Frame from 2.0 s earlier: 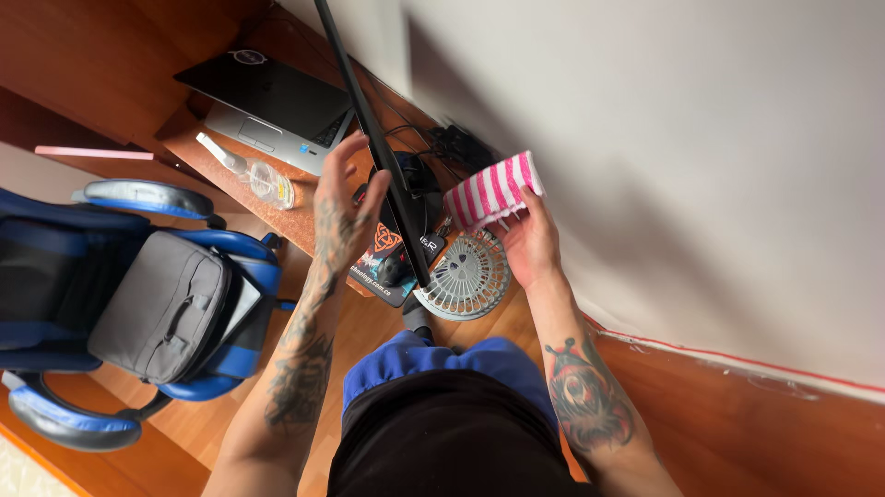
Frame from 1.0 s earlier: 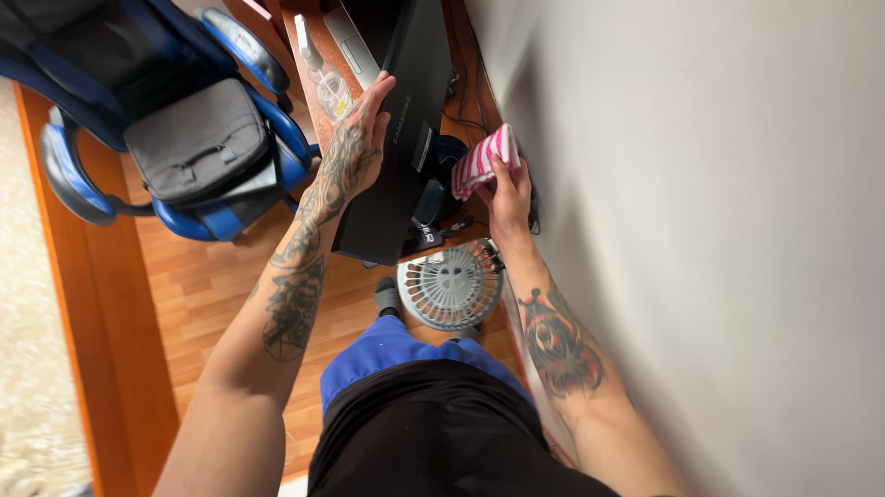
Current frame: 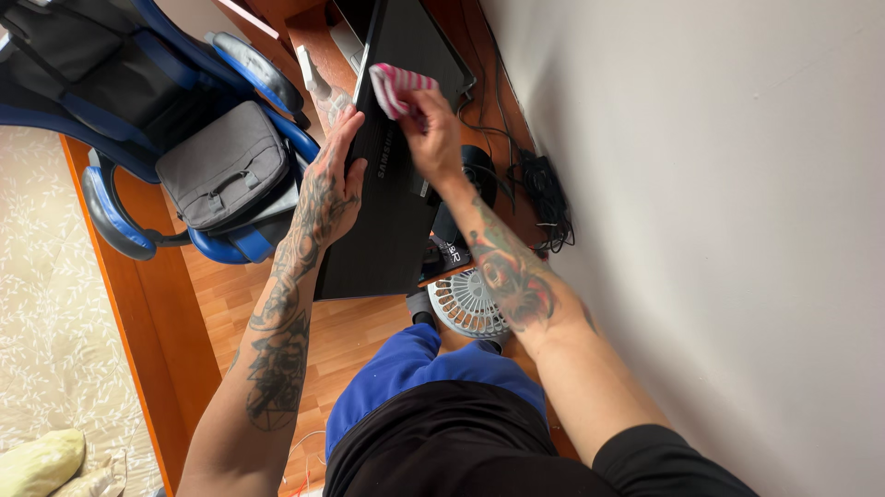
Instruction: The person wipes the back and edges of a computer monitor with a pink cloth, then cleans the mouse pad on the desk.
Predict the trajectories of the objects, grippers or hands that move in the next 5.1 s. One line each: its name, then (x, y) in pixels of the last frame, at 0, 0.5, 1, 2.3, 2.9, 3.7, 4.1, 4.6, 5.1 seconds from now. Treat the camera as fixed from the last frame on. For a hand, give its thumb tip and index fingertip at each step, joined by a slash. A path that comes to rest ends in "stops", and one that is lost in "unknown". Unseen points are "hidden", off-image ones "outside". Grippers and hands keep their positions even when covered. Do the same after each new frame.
pink and white striped cloth: (398, 87) (388, 60) (439, 79) (437, 72) (425, 101) (416, 48) (440, 51) outside outside
black Samsung monitor: (391, 173) (394, 174) (400, 169) (367, 159) (379, 157) (379, 159) (383, 157) (382, 158) (390, 159)
left hand: (356, 164)/(358, 113) (358, 168)/(361, 118) (358, 171)/(360, 122) (344, 178)/(334, 116) (364, 131)/(327, 74) (366, 137)/(332, 77) (362, 123)/(338, 78) (359, 125)/(339, 80) (376, 126)/(351, 70)
right hand: (402, 115)/(402, 100) (400, 85)/(400, 63) (439, 95)/(441, 80) (435, 87)/(440, 71) (429, 117)/(427, 95) (422, 66)/(421, 43) (438, 65)/(440, 48) (391, 7)/outside (446, 9)/outside

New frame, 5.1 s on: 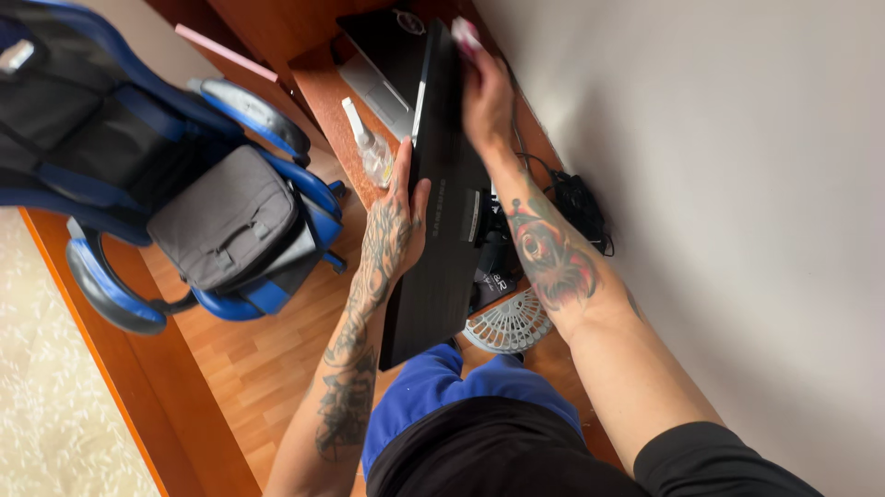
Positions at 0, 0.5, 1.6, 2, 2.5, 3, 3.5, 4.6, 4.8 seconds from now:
pink and white striped cloth: (466, 37) (505, 108) (433, 68) (494, 138) (425, 118) (468, 103) (503, 118) (458, 27) (479, 49)
left hand: (425, 181)/(400, 132) (413, 184)/(392, 145) (417, 179)/(399, 139) (415, 173)/(400, 131) (417, 180)/(401, 139) (420, 180)/(403, 137) (423, 185)/(404, 141) (430, 195)/(413, 153) (428, 193)/(410, 151)
right hand: (471, 61)/(470, 41) (505, 110)/(497, 97) (439, 103)/(436, 82) (498, 144)/(492, 127) (437, 143)/(434, 110) (471, 119)/(473, 102) (505, 120)/(498, 114) (473, 39)/(458, 36) (486, 61)/(473, 55)

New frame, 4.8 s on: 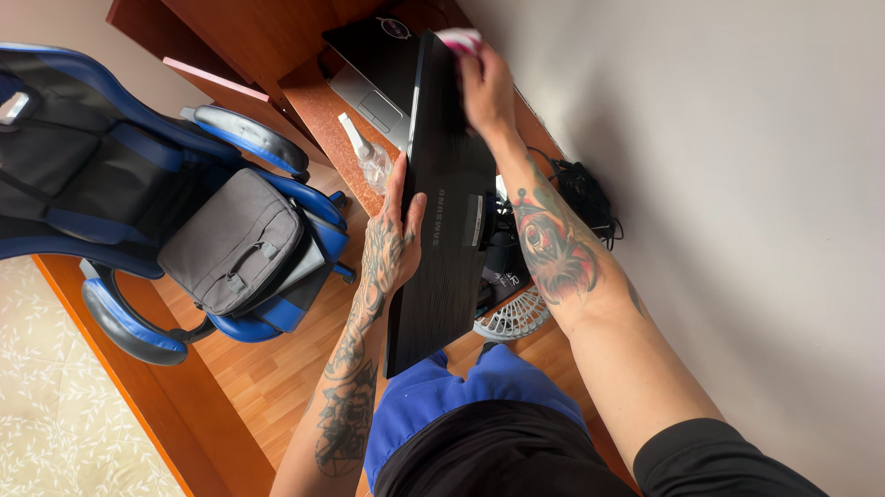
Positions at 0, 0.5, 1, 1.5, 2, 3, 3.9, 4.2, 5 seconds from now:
pink and white striped cloth: (460, 41) (437, 44) (441, 38) (439, 57) (438, 49) (418, 107) (504, 114) (449, 110) (464, 142)
right hand: (469, 53)/(455, 48) (449, 73)/(437, 63) (455, 54)/(427, 28) (454, 90)/(431, 55) (445, 72)/(426, 38) (426, 139)/(408, 105) (512, 103)/(502, 103) (452, 135)/(456, 104) (463, 153)/(468, 132)

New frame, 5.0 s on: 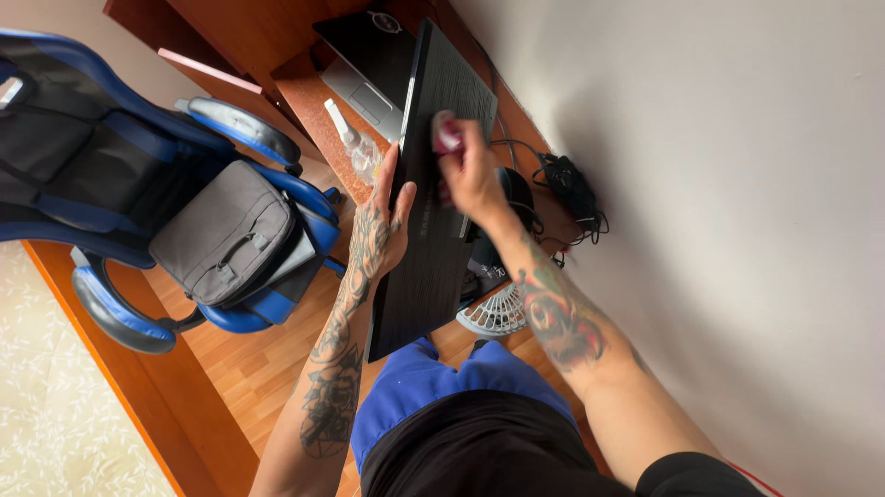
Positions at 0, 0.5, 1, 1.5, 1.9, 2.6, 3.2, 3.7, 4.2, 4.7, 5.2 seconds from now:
pink and white striped cloth: (445, 135) (409, 112) (484, 143) (485, 166) (448, 134) (438, 137) (415, 146) (470, 15) (501, 115) (479, 98) (436, 127)
black Samsung monitor: (430, 207) (432, 213) (443, 197) (449, 193) (449, 190) (444, 193) (443, 194) (447, 199) (445, 194) (440, 194) (437, 195)
left hand: (410, 185)/(390, 144) (420, 176)/(401, 134) (428, 174)/(409, 132) (425, 176)/(410, 139) (430, 172)/(423, 136) (421, 169)/(414, 132) (422, 178)/(420, 152) (420, 176)/(415, 137) (414, 173)/(407, 134) (409, 179)/(399, 143) (411, 177)/(403, 141)
right hand: (444, 146)/(450, 125) (422, 131)/(425, 109) (481, 146)/(485, 137) (481, 171)/(483, 159) (447, 155)/(453, 133) (445, 154)/(449, 133) (419, 164)/(406, 144) (474, 23)/(469, 9) (502, 110)/(492, 106) (476, 121)/(473, 105) (436, 159)/(433, 139)

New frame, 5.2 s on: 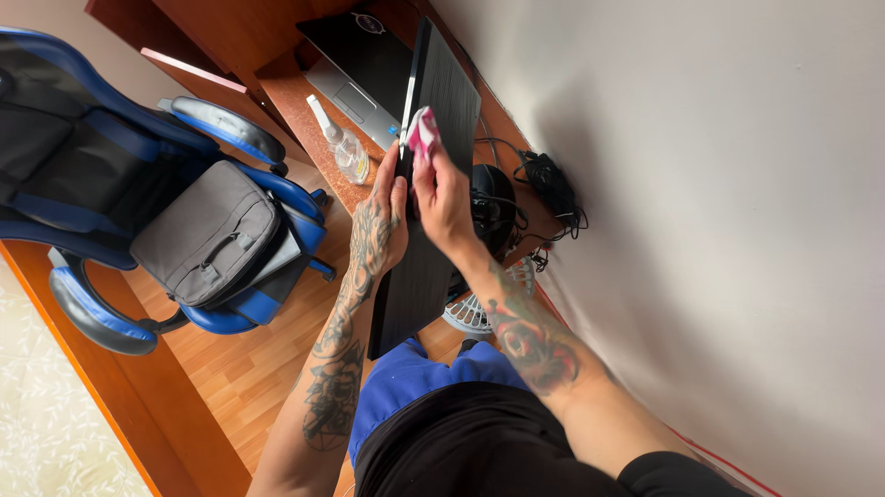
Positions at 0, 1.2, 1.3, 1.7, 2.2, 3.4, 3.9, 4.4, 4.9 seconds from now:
pink and white striped cloth: (422, 134) (444, 152) (452, 152) (487, 178) (489, 187) (475, 152) (474, 170) (475, 192) (465, 208)
black Samsung monitor: (425, 200) (440, 194) (444, 194) (468, 180) (474, 175) (475, 170) (464, 186) (462, 186) (466, 173)
left hand: (398, 182)/(389, 147) (424, 168)/(415, 128) (428, 170)/(419, 134) (462, 153)/(451, 117) (465, 157)/(452, 118) (453, 180)/(458, 141) (452, 192)/(453, 152) (446, 189)/(446, 150) (444, 186)/(441, 152)
right hand: (423, 165)/(419, 146) (443, 171)/(439, 153) (452, 174)/(453, 145) (486, 187)/(482, 172) (485, 186)/(487, 173) (481, 168)/(484, 149) (476, 184)/(475, 171) (475, 195)/(473, 186) (464, 218)/(464, 203)

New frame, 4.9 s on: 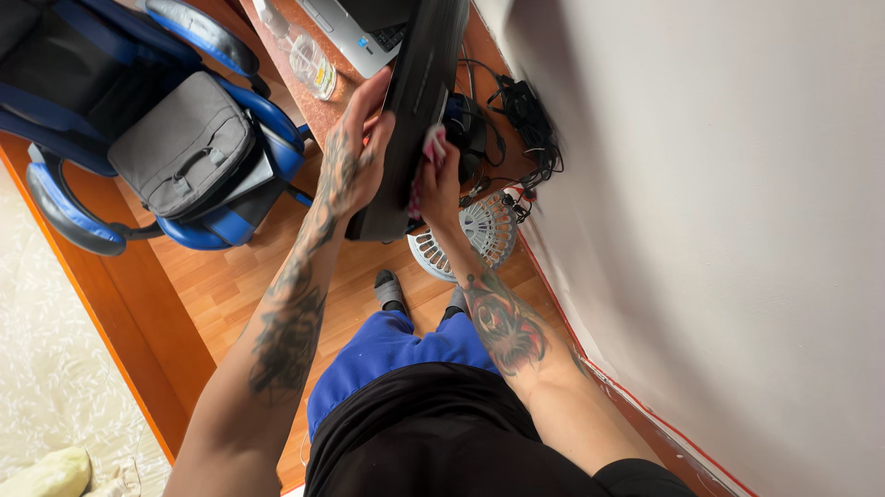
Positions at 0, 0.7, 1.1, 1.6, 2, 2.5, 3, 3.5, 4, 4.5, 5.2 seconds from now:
pink and white striped cloth: (433, 148) (438, 133) (427, 98) (448, 143) (407, 125) (425, 134) (445, 137) (425, 134) (398, 164) (423, 206) (397, 236)
black Samsung monitor: (415, 99) (424, 98) (419, 96) (429, 99) (426, 93) (423, 98) (424, 104) (423, 97) (419, 96) (418, 127) (392, 154)
left hand: (387, 113)/(384, 70) (383, 153)/(379, 110) (381, 153)/(379, 110) (390, 147)/(387, 102) (380, 149)/(379, 105) (382, 151)/(379, 105) (381, 148)/(379, 105) (379, 147)/(377, 103) (376, 145)/(377, 101) (379, 161)/(376, 119) (359, 175)/(368, 140)
right hand: (430, 160)/(432, 143) (435, 144)/(435, 126) (426, 111)/(428, 90) (451, 138)/(450, 126) (415, 141)/(414, 125) (419, 150)/(423, 140) (444, 132)/(442, 123) (423, 148)/(420, 136) (397, 181)/(398, 162) (430, 193)/(424, 186) (409, 220)/(406, 209)

